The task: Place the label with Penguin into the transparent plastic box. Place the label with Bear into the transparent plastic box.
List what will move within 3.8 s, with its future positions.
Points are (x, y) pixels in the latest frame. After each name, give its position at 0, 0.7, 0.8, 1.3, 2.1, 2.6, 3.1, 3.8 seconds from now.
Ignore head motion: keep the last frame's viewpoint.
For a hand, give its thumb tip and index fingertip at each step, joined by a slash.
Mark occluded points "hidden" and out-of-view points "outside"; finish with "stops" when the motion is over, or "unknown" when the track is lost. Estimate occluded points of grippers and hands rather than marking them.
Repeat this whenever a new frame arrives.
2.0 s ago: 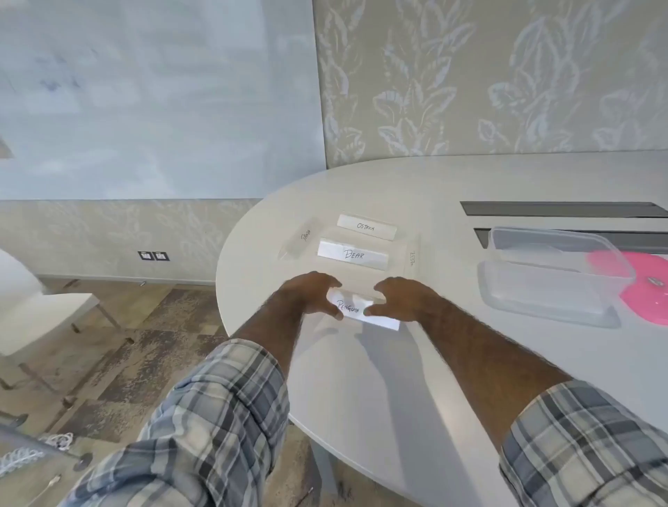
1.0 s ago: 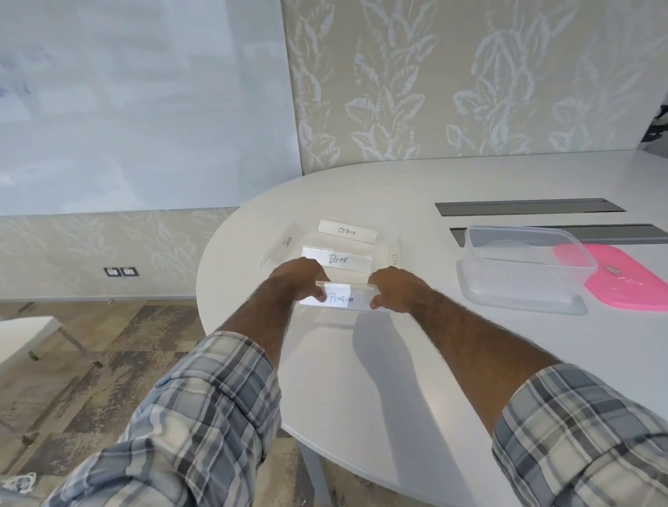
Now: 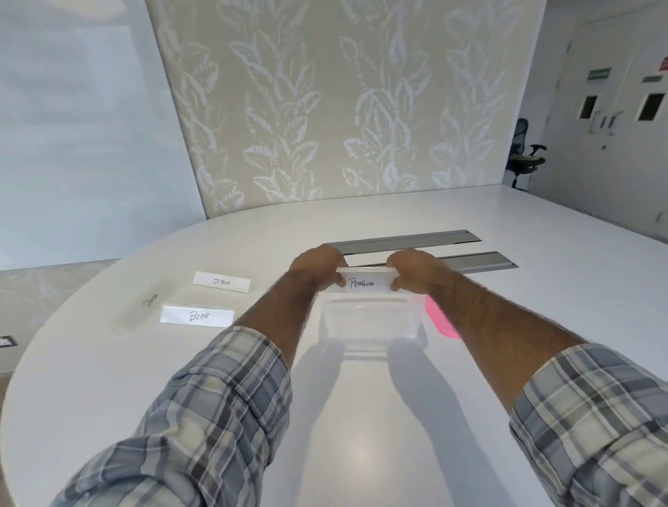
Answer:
white Penguin label: (364, 280) (367, 290) (367, 291) (367, 301) stops
left hand: (340, 285)/(346, 271) (343, 290)/(347, 279) (343, 291)/(348, 282) (346, 298)/(348, 284) (344, 301)/(345, 292) (353, 291)/(352, 288) (327, 265)/(322, 259) (168, 296)/(170, 275)
right hand: (394, 287)/(390, 264) (397, 292)/(394, 278) (397, 293)/(393, 279) (397, 299)/(393, 288) (400, 298)/(395, 291) (398, 288)/(395, 288) (366, 268)/(369, 260) (234, 290)/(243, 274)

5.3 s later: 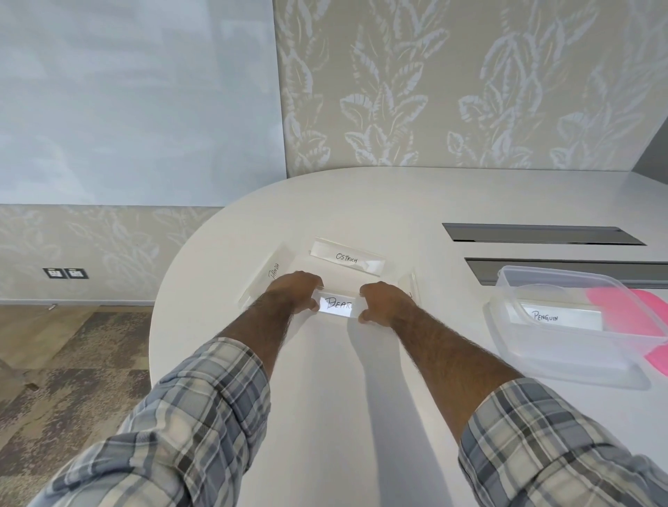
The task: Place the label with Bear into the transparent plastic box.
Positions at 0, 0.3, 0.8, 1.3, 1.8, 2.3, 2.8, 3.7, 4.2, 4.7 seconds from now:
white Bear label: (337, 305) (337, 305) (357, 287) (441, 276) (572, 280) (594, 307) (582, 325) (573, 341) stops
left hand: (314, 308)/(319, 287) (311, 307)/(318, 291) (331, 288)/(334, 275) (410, 276)/(412, 260) (538, 279)/(536, 259) (564, 307)/(555, 287) (551, 319)/(545, 303) (547, 340)/(538, 325) unknown
right hand: (364, 317)/(367, 295) (366, 318)/(368, 297) (388, 299)/(389, 278) (476, 292)/(474, 266) (617, 301)/(607, 269) (639, 319)/(621, 287) (626, 334)/(610, 311) unknown

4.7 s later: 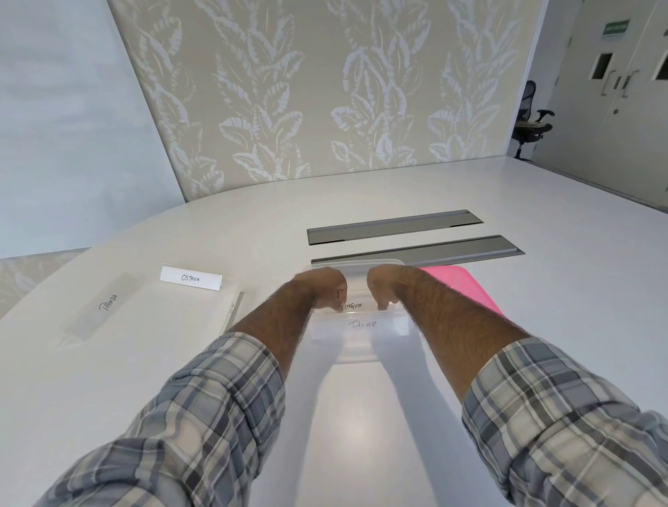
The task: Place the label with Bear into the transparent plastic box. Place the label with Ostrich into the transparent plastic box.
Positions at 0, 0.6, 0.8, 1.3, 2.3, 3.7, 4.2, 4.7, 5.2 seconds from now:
white Ostrich label: (191, 278) (191, 278) (191, 278) (191, 278) (191, 278) (186, 286) (174, 277) (184, 255) (276, 254)
left hand: (336, 303)/(339, 303) (276, 253)/(270, 245) (239, 250)/(228, 235) (142, 251)/(138, 230) (151, 268)/(163, 247) (160, 288)/(174, 275) (147, 277)/(162, 266) (157, 257)/(171, 244) (244, 263)/(254, 247)
right hand: (387, 301)/(390, 296) (308, 259)/(323, 247) (275, 259)/(286, 232) (193, 246)/(208, 209) (188, 273)/(208, 257) (208, 280)/(210, 274) (202, 270)/(203, 267) (221, 244)/(220, 242) (315, 240)/(308, 234)

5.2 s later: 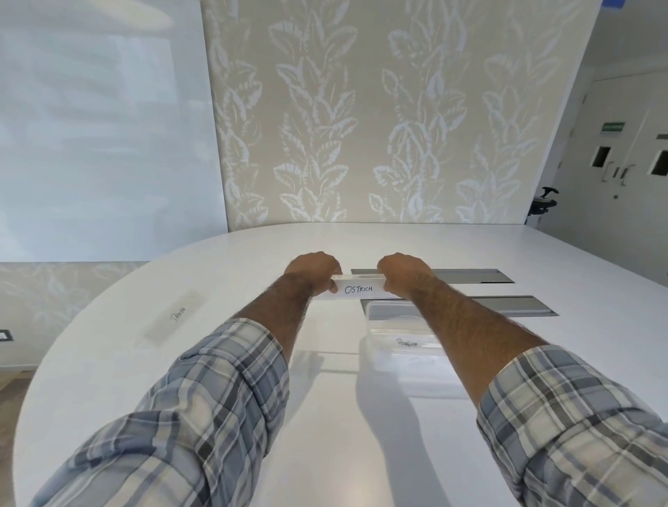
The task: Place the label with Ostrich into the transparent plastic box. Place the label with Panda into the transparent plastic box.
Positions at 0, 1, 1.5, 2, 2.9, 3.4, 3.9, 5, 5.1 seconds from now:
white Ostrich label: (358, 287) (421, 320) (415, 332) (416, 341) stops
left hand: (330, 291)/(337, 279) (395, 319)/(398, 307) (392, 327)/(395, 315) (394, 336)/(394, 326) (390, 303)/(383, 307) (249, 294)/(239, 279) (172, 312)/(157, 300) (167, 331)/(162, 321) (165, 332)/(168, 318)
right hand: (395, 279)/(386, 273) (456, 311)/(444, 305) (451, 322)/(441, 316) (449, 331)/(443, 328) (419, 310)/(421, 305) (302, 291)/(307, 266) (217, 296)/(222, 270) (207, 310)/(200, 293) (207, 312)/(199, 294)

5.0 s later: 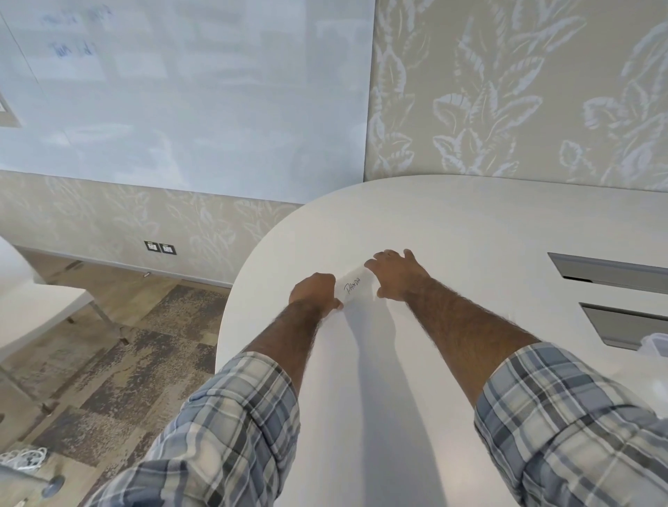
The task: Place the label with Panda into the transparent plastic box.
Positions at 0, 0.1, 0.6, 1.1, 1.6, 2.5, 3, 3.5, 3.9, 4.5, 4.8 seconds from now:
white Panda label: (352, 285) (355, 288) (359, 298) (391, 298) (577, 336) outside outside outside outside outside outside
left hand: (338, 307)/(331, 293) (336, 308)/(336, 290) (330, 310)/(342, 288) (361, 308)/(371, 281) (526, 345)/(533, 314) outside outside outside outside outside outside
right hand: (382, 290)/(372, 266) (383, 292)/(371, 266) (391, 294)/(384, 285) (431, 296)/(425, 284) (630, 339)/(611, 311) outside outside outside outside outside outside

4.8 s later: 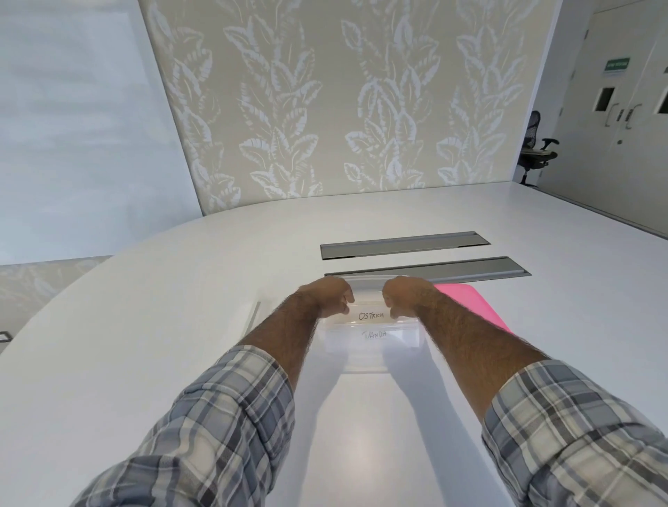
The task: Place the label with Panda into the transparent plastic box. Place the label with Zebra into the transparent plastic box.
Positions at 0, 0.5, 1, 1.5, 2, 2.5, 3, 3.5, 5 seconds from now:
white Zebra label: (252, 317) (252, 317) (252, 317) (226, 325) (229, 330) (241, 333) (243, 334) (248, 311) (367, 293)
left hand: (344, 309)/(349, 302) (257, 287)/(261, 296) (200, 300)/(214, 292) (192, 310)/(209, 295) (200, 328)/(217, 300) (211, 338)/(225, 315) (210, 340)/(227, 324) (217, 317)/(233, 301) (341, 297)/(347, 280)
right hand: (399, 314)/(396, 305) (325, 268)/(327, 267) (223, 330)/(247, 321) (241, 344)/(245, 328) (249, 321)/(238, 314) (252, 343)/(259, 322) (257, 343)/(260, 325) (269, 319)/(269, 300) (395, 299)/(384, 278)

